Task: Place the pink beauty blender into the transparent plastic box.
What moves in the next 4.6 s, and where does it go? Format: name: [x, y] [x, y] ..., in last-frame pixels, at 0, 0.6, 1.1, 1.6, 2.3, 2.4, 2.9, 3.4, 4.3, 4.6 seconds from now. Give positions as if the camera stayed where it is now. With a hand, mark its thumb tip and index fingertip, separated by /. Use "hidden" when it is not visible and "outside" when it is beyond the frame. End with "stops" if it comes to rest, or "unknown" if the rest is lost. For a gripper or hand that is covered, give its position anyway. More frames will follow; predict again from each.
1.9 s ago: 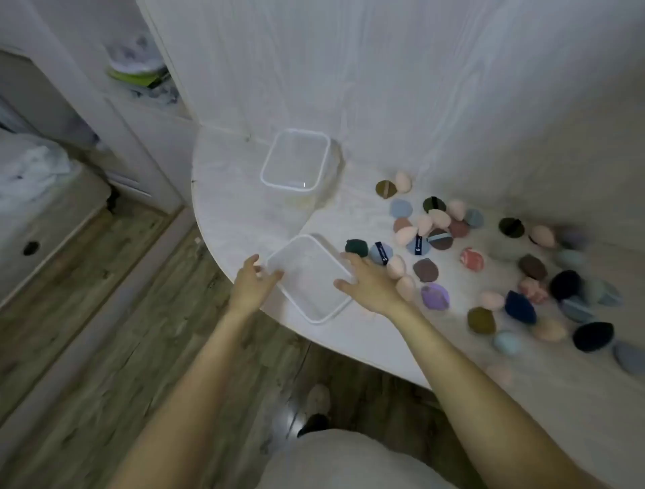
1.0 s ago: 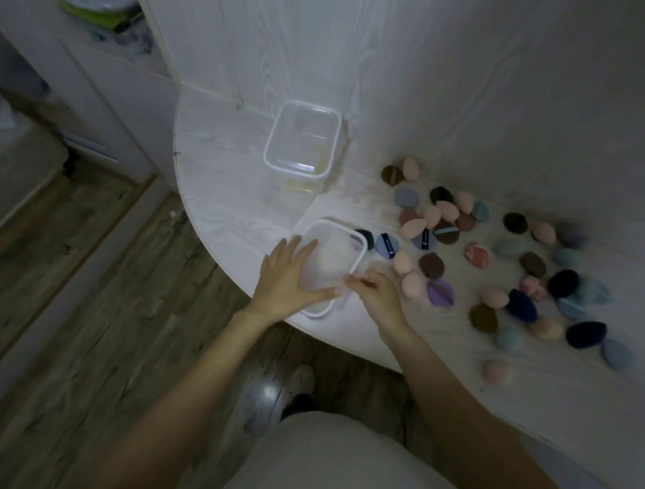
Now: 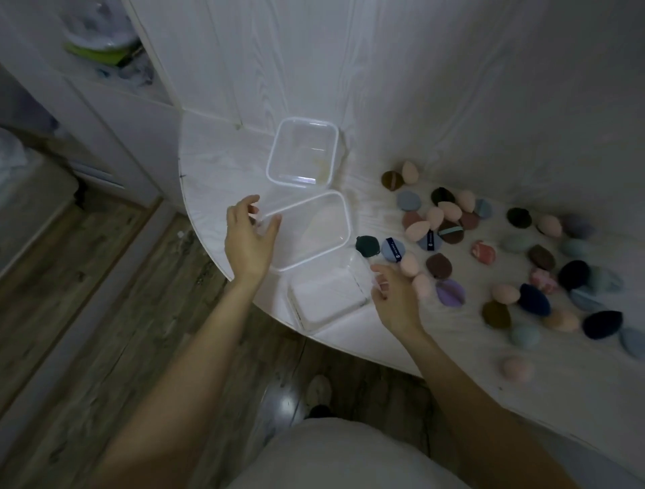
transparent plastic box with hinged lid: [326, 286] [330, 285] [338, 271] [331, 269] stops
pink beauty blender: [421, 286] [421, 286] [421, 286] [382, 291] [323, 299] [325, 301] [326, 299] [326, 297] hidden hidden
pink beauty blender: hidden hidden [423, 285] [429, 290] [388, 273] [384, 271] [379, 271] [377, 272] [334, 289] [337, 291]
left hand: [278, 214]/[258, 197] [292, 304]/[283, 295] [317, 277]/[296, 254] [393, 311]/[398, 311] [317, 298]/[326, 288] [323, 303]/[325, 290] [311, 328]/[318, 309] [323, 297]/[332, 287] [329, 306]/[322, 286] [336, 303]/[329, 282]
right hand: [375, 287]/[371, 267] [414, 294]/[413, 282] [419, 291]/[419, 274] [428, 300]/[430, 281] [383, 288]/[389, 267] [382, 285]/[385, 266] [379, 280]/[375, 265] [377, 279]/[374, 265] [329, 276]/[340, 278] [348, 276]/[343, 279]

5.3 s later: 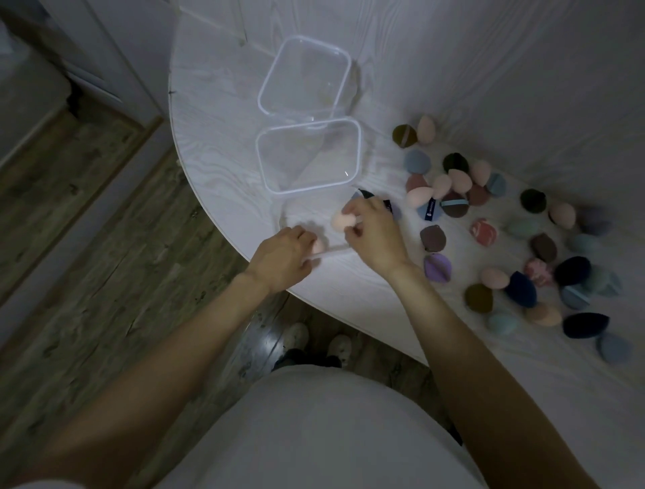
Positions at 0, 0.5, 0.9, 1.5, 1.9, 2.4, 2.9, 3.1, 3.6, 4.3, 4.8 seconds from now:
pink beauty blender: [344, 221] [328, 246] [331, 238] [333, 233] [332, 234] [333, 233] [340, 231] [345, 232] [345, 234] [345, 225] [345, 225]
pink beauty blender: [419, 197] [419, 197] [419, 197] [368, 209] [349, 231] [361, 224] stops
pink beauty blender: [441, 187] [441, 187] [441, 187] [441, 187] [441, 187] [441, 187] [441, 191] [428, 190] [354, 215] [356, 205] [359, 208]
pink beauty blender: [460, 180] [460, 180] [460, 180] [460, 180] [460, 180] [460, 180] [460, 180] [460, 180] [460, 180] [460, 180] [442, 182]
left hand: [313, 260]/[314, 237] [321, 258]/[326, 227] [316, 251]/[329, 228] [317, 248]/[329, 227] [316, 246]/[329, 222] [335, 250]/[332, 219] [329, 250]/[337, 228] [334, 249]/[342, 228] [336, 246]/[345, 223] [338, 238]/[344, 216] [339, 240]/[342, 220]
right hand: [350, 228]/[346, 212] [329, 236]/[338, 247] [427, 210]/[421, 184] [376, 214]/[376, 200] [345, 223]/[354, 223] [387, 202]/[384, 206] [434, 196]/[438, 188] [423, 199]/[434, 190] [356, 211]/[352, 203] [365, 207]/[356, 191] [437, 189]/[444, 183]

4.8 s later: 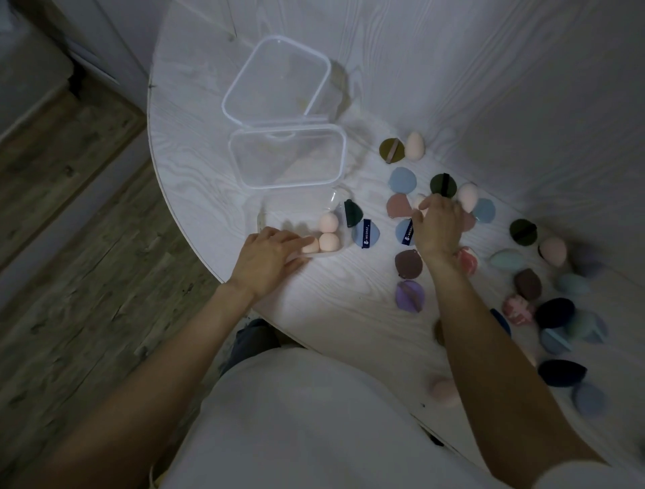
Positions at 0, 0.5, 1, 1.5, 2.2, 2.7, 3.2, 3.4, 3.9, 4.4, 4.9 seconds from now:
pink beauty blender: [422, 206] [308, 205] hidden hidden [330, 213] [334, 206] stops
pink beauty blender: [468, 197] [468, 197] [468, 197] [468, 197] [468, 197] [468, 191] [348, 208] [311, 213] [322, 226] stops
pink beauty blender: [415, 145] [415, 145] [415, 145] [415, 145] [415, 145] [415, 145] [415, 145] [415, 145] [415, 145] [411, 145] [333, 203]
left hand: [304, 259]/[310, 238] [303, 258]/[311, 235] [303, 258]/[309, 236] [306, 260]/[311, 238] [306, 260]/[314, 237] [311, 256]/[320, 238] [312, 256]/[321, 236] [314, 256]/[322, 235] [314, 256]/[313, 216] [316, 256]/[311, 215] [320, 257]/[309, 228]
right hand: [418, 211]/[426, 206] [317, 216]/[314, 197] [336, 222]/[327, 222] [350, 228]/[344, 228] [351, 215]/[342, 205] [456, 203]/[459, 190] [358, 213]/[346, 201] [326, 223]/[317, 202] [329, 216]/[323, 191] [407, 154]/[408, 143] [341, 209]/[335, 193]

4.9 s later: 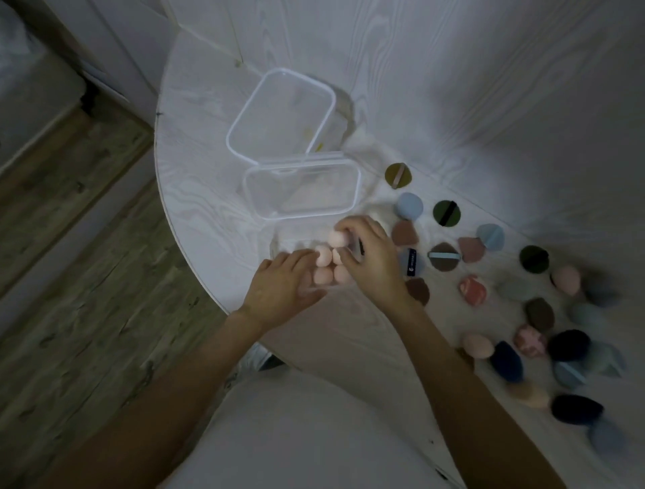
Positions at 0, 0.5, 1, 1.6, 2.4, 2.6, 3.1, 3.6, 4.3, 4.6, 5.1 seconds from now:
pink beauty blender: [339, 238] [317, 243] [320, 239] [322, 240] stops
pink beauty blender: [479, 348] [479, 348] [479, 348] [479, 348] [479, 348] [479, 348] [471, 340] [458, 327] [305, 240] [309, 252] hidden
pink beauty blender: [452, 430] [452, 430] [452, 430] [452, 430] [452, 430] [452, 430] [452, 430] [470, 403] [366, 278] [369, 257] [295, 236]
left hand: [325, 292]/[313, 260] [322, 293]/[312, 258] [319, 285]/[312, 258] [314, 273]/[330, 253] [299, 264]/[313, 246] [311, 262]/[321, 249] [475, 353]/[485, 326] [473, 357]/[478, 327] [298, 257]/[297, 238] [293, 261]/[306, 244] [317, 302]/[303, 271]
right hand: [346, 245]/[340, 229] [328, 249]/[323, 241] [340, 239]/[333, 233] [326, 249]/[318, 234] [341, 253]/[329, 244] [358, 264]/[348, 250] [469, 415]/[496, 433] [460, 403]/[477, 392] [354, 289]/[371, 272] [356, 268]/[373, 249] [309, 257]/[301, 246]

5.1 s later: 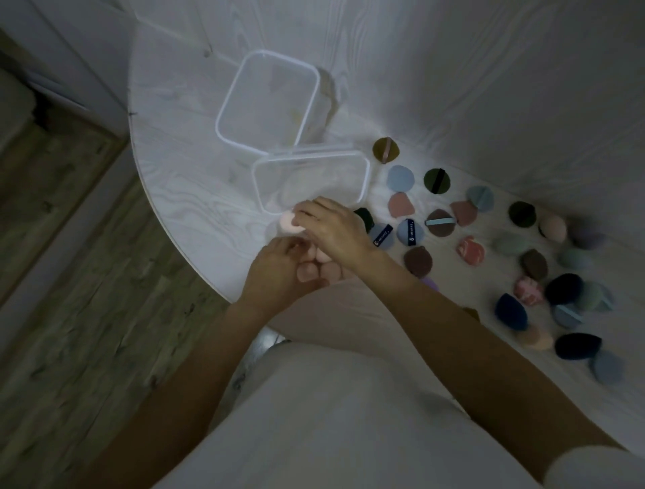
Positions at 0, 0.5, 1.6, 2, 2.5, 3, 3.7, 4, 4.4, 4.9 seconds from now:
transparent plastic box with hinged lid: [321, 249] [321, 249] [321, 249] [321, 249] [321, 249] [333, 249] [407, 259] stops
pink beauty blender: [292, 222] [299, 245] hidden hidden hidden [395, 249] stops
peach beauty blender: [535, 337] [535, 337] [535, 337] [535, 337] [535, 337] [535, 337] [533, 330] [468, 272] [369, 243] [373, 257]
left hand: [327, 280]/[307, 253] [319, 300]/[307, 268] [289, 254]/[290, 250] [296, 256]/[294, 242] [296, 271]/[290, 275] [312, 294]/[323, 262] [379, 302]/[384, 280] [390, 297]/[385, 278] [391, 296]/[387, 279] [381, 293]/[374, 276]
right hand: [311, 238]/[303, 229] [313, 234]/[310, 233] [310, 263]/[307, 234] [309, 262]/[305, 234] [309, 261]/[306, 234] [360, 268]/[354, 252] [535, 342]/[547, 329] [456, 279]/[479, 262] [371, 248]/[371, 231] [380, 257]/[379, 263]

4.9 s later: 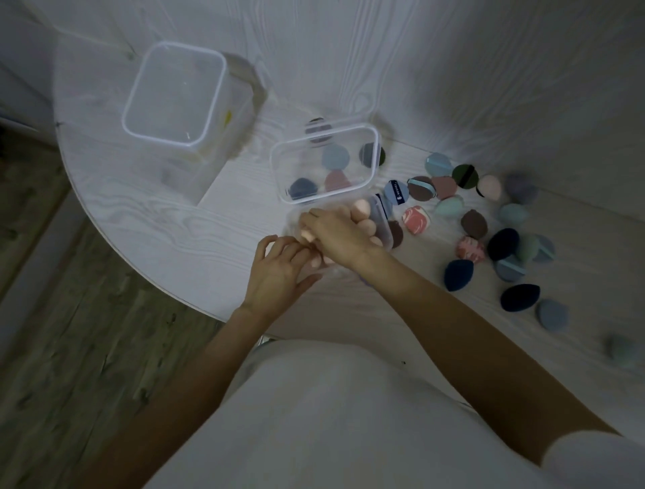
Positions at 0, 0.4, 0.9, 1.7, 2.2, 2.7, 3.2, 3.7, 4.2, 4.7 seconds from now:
transparent plastic box with hinged lid: [339, 234] [338, 236] [336, 234] [340, 237] [339, 238] [342, 239] [339, 243] [343, 240] [343, 240] [260, 232]
pink beauty blender: [489, 187] [489, 187] [489, 187] [355, 218] [300, 225] [304, 229] stops
left hand: [318, 269]/[310, 253] [321, 274]/[305, 252] [376, 269]/[373, 243] [328, 267]/[306, 242] [323, 276]/[307, 249] [322, 280]/[309, 254] [280, 243]/[283, 230] [268, 172]/[293, 191] [330, 274]/[298, 219] [232, 258]/[217, 241]
right hand: [311, 233]/[312, 240] [322, 227]/[313, 227] [493, 224]/[481, 220] [364, 230]/[354, 211] [307, 229]/[305, 229] [312, 234]/[309, 230] [365, 211]/[353, 203] [399, 181]/[379, 184] [360, 273]/[374, 229] [283, 251]/[294, 219]

